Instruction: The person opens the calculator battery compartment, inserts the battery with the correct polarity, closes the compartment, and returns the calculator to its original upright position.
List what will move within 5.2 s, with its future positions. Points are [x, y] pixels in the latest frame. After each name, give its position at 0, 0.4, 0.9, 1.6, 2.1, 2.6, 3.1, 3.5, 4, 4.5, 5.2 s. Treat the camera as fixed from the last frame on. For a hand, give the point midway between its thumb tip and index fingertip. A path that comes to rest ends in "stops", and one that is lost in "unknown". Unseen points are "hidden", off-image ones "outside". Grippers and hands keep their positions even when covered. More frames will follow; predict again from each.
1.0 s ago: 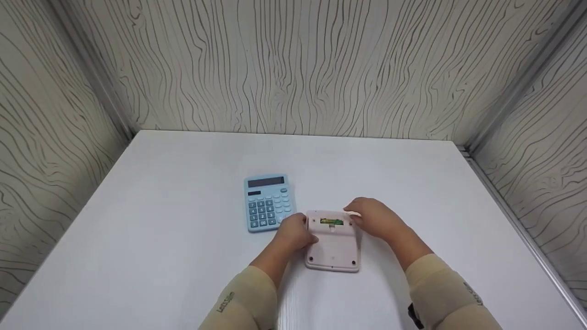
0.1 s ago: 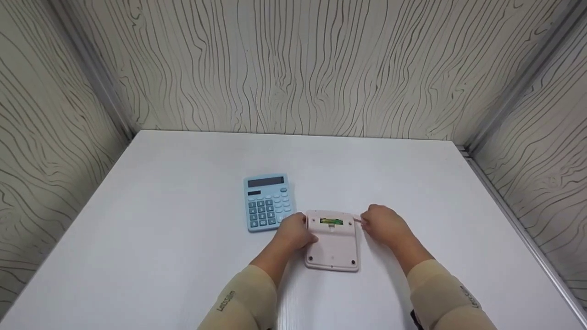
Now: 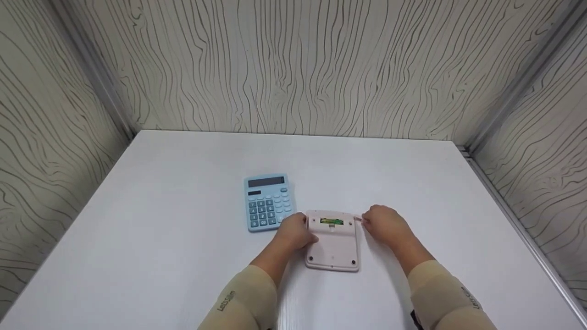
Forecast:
pink calculator: [332, 241] [332, 241] [332, 241] [332, 241] [332, 241] [332, 241] [332, 241] [332, 241] [332, 241] [334, 233] [338, 221]
pink battery cover: [360, 219] [362, 218] [352, 210] [331, 218] [330, 219] [329, 221] [330, 222] [332, 222] [332, 222] [335, 214] hidden
left hand: [319, 237] [319, 238] [319, 237] [319, 237] [319, 237] [319, 237] [320, 237] [320, 238] [319, 239] [322, 228] [338, 217]
right hand: [370, 228] [373, 225] [361, 219] [341, 228] [338, 233] [339, 234] [341, 233] [353, 234] [356, 234] [354, 224] [348, 204]

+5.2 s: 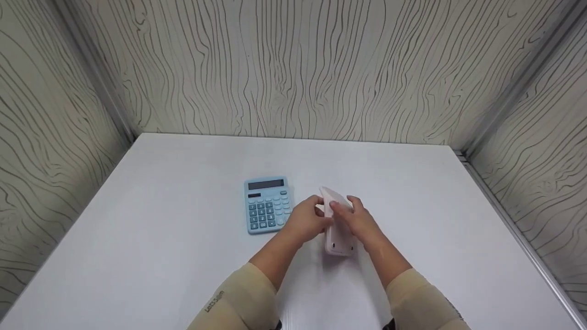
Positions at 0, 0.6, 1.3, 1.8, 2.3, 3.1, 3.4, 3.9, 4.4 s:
pink calculator: [338, 223] [338, 217] [337, 206] [338, 205] [336, 204] [341, 202] [340, 201] [343, 207] [342, 209]
left hand: [337, 219] [340, 208] [338, 216] [334, 216] [321, 216] [324, 213] [323, 212] [324, 220] [323, 222]
right hand: [347, 206] [347, 199] [355, 190] [363, 190] [365, 193] [373, 203] [370, 211] [371, 219] [370, 221]

